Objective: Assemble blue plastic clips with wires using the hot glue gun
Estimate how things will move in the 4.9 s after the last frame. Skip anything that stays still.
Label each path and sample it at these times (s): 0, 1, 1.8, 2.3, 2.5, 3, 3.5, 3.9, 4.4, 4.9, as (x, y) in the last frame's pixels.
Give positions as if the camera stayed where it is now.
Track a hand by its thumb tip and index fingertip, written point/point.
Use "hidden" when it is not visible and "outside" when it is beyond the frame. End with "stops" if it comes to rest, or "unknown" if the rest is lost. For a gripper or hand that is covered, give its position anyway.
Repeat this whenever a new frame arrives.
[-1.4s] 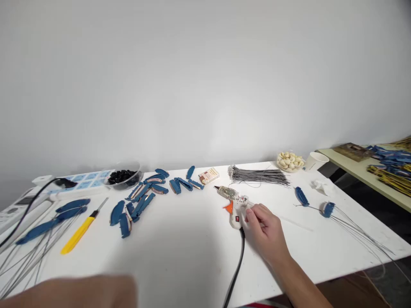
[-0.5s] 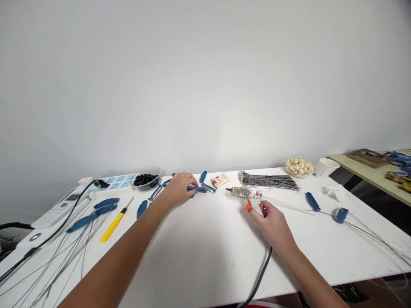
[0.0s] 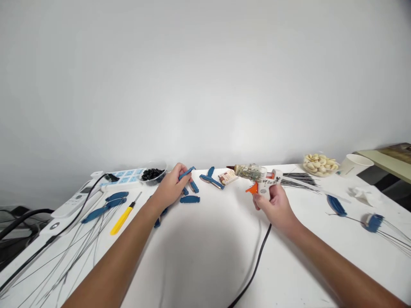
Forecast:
white hot glue gun with orange trigger: (262, 178) (257, 181) (254, 183) (254, 183) (255, 184) (259, 183) (251, 193) (251, 190) (248, 194) (248, 194)
blue plastic clip: (187, 173) (203, 204) (184, 193) (184, 193) (183, 192) (202, 188) (210, 199) (212, 195) (219, 195) (216, 201)
left hand: (191, 174)/(189, 176) (204, 204)/(211, 198) (189, 194)/(188, 198) (191, 197)/(186, 199) (192, 195)/(184, 199) (203, 179)/(209, 188) (212, 188)/(224, 200) (210, 184)/(218, 191) (215, 188)/(219, 192) (218, 199)/(213, 199)
right hand: (253, 194)/(254, 183) (251, 198)/(257, 203) (251, 200)/(258, 205) (251, 201)/(256, 205) (252, 200)/(253, 202) (250, 194)/(249, 192) (243, 202)/(239, 202) (244, 200)/(241, 202) (242, 205)/(239, 211) (243, 207)/(240, 211)

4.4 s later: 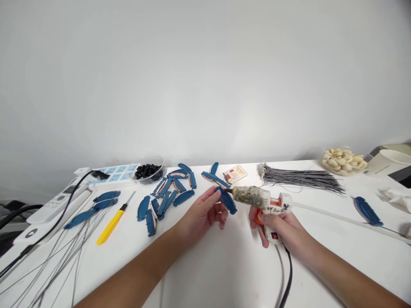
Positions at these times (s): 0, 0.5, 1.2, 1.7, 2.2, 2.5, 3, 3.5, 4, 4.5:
white hot glue gun with orange trigger: (265, 202) (266, 201) (263, 203) (262, 206) (264, 206) (275, 191) (271, 194) (264, 204) (260, 212) (260, 214)
left hand: (222, 191)/(226, 195) (226, 205)/(219, 204) (219, 190)/(230, 191) (220, 190)/(230, 197) (220, 189)/(232, 191) (221, 191)/(231, 192) (224, 195)/(232, 192) (221, 190)/(231, 189) (221, 191)/(231, 191) (222, 195)/(232, 193)
right hand: (256, 214)/(252, 221) (258, 217)/(254, 221) (255, 218)/(248, 219) (258, 224)/(251, 230) (261, 226)/(255, 231) (269, 207)/(263, 214) (265, 210)/(259, 215) (261, 223)/(254, 228) (257, 231)/(253, 234) (258, 232)/(257, 238)

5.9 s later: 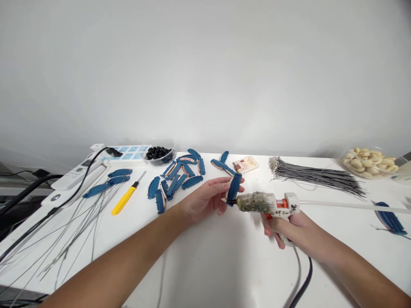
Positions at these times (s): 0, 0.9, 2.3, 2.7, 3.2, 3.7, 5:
white hot glue gun with orange trigger: (272, 205) (272, 206) (280, 199) (272, 202) stops
right hand: (268, 224)/(269, 230) (268, 225)/(267, 230) (272, 219)/(268, 223) (269, 220)/(263, 223) stops

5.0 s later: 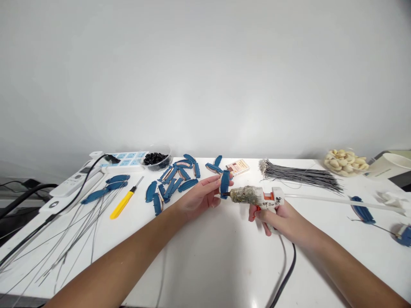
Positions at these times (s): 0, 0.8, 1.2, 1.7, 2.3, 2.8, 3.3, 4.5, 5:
white hot glue gun with orange trigger: (260, 198) (258, 200) (257, 201) (257, 201) (261, 200) (267, 192) (282, 220) (287, 228) (287, 228)
blue plastic clip: (225, 184) (225, 185) (225, 186) (225, 187) (227, 186) (226, 186) (225, 188) (226, 195) (227, 195)
left hand: (224, 179)/(231, 179) (225, 180)/(232, 177) (225, 181)/(232, 179) (225, 180)/(233, 178) (225, 180)/(233, 182) (225, 180)/(233, 181) (225, 181)/(233, 182) (224, 197)/(225, 198) (225, 191)/(222, 195)
right hand: (258, 215)/(252, 218) (257, 215)/(249, 216) (257, 216)/(250, 216) (256, 215)/(250, 216) (256, 214)/(250, 216) (261, 210)/(255, 214) (294, 216)/(281, 226) (260, 182)/(260, 178) (255, 178)/(257, 175)

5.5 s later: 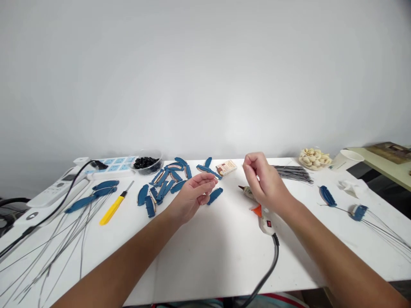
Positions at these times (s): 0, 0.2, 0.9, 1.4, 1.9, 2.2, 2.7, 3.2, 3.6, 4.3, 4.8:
thin gray wire: (243, 166) (233, 170) (229, 184) (229, 189) (228, 192) (230, 194) (233, 195) (231, 192) (230, 196) stops
left hand: (216, 183)/(215, 179) (219, 186)/(216, 180) (223, 191)/(222, 186) (221, 189)/(223, 186) (225, 193)/(224, 198) (222, 196)/(226, 195) (221, 198)/(227, 195) (222, 197)/(226, 194) (225, 199)/(226, 202) stops
right hand: (247, 166)/(246, 170) (239, 178)/(239, 184) (233, 188)/(232, 191) (234, 187)/(233, 192) (232, 191)/(230, 194) (233, 194)/(232, 197) (233, 196)/(233, 198) (233, 193)/(232, 195) (232, 196)/(231, 198) (234, 196)/(232, 201) (235, 197)/(233, 202)

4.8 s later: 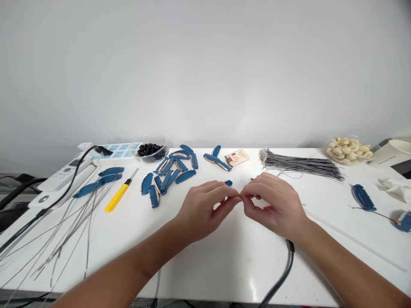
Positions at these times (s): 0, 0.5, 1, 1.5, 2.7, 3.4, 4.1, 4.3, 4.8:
blue plastic clip: (227, 184) (227, 184) (227, 184) (227, 184) (218, 190) stops
thin gray wire: (243, 196) (240, 190) (238, 191) (250, 213) (232, 207) stops
left hand: (237, 198)/(239, 201) (233, 195)/(232, 200) (229, 195)/(232, 196) (207, 189)/(211, 187) (217, 205)/(216, 198) (219, 206)/(217, 199) (213, 202)/(217, 195) (214, 204)/(217, 199) (214, 202)/(218, 199)
right hand: (247, 195)/(246, 203) (245, 190)/(242, 193) (246, 190)/(243, 191) (227, 196)/(235, 206) (227, 204)/(232, 213) (227, 206)/(232, 213) (226, 206)/(231, 213) (225, 206)/(227, 212) (225, 204)/(221, 208)

